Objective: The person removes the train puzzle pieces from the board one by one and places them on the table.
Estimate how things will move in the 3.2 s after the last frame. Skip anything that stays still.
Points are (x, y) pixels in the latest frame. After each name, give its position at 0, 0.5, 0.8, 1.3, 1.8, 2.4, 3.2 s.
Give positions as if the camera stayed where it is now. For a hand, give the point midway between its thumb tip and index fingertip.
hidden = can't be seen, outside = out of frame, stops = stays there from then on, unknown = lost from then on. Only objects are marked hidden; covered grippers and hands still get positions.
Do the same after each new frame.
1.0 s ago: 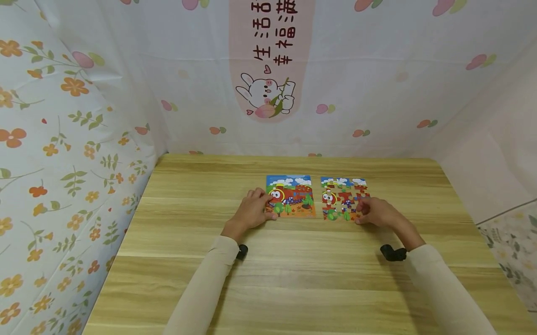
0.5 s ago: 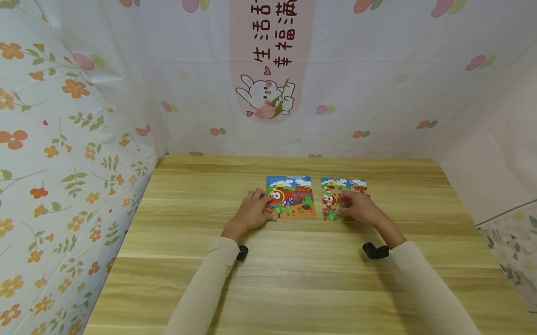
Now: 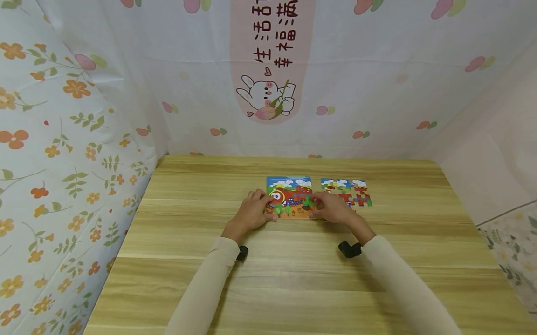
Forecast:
orange and green corner puzzle piece: (308, 213) (307, 211) (307, 211) (309, 205) (317, 203) (357, 205) (372, 216)
right hand: (312, 207) (307, 210) (307, 211) (308, 205) (323, 199) (358, 203) (378, 213)

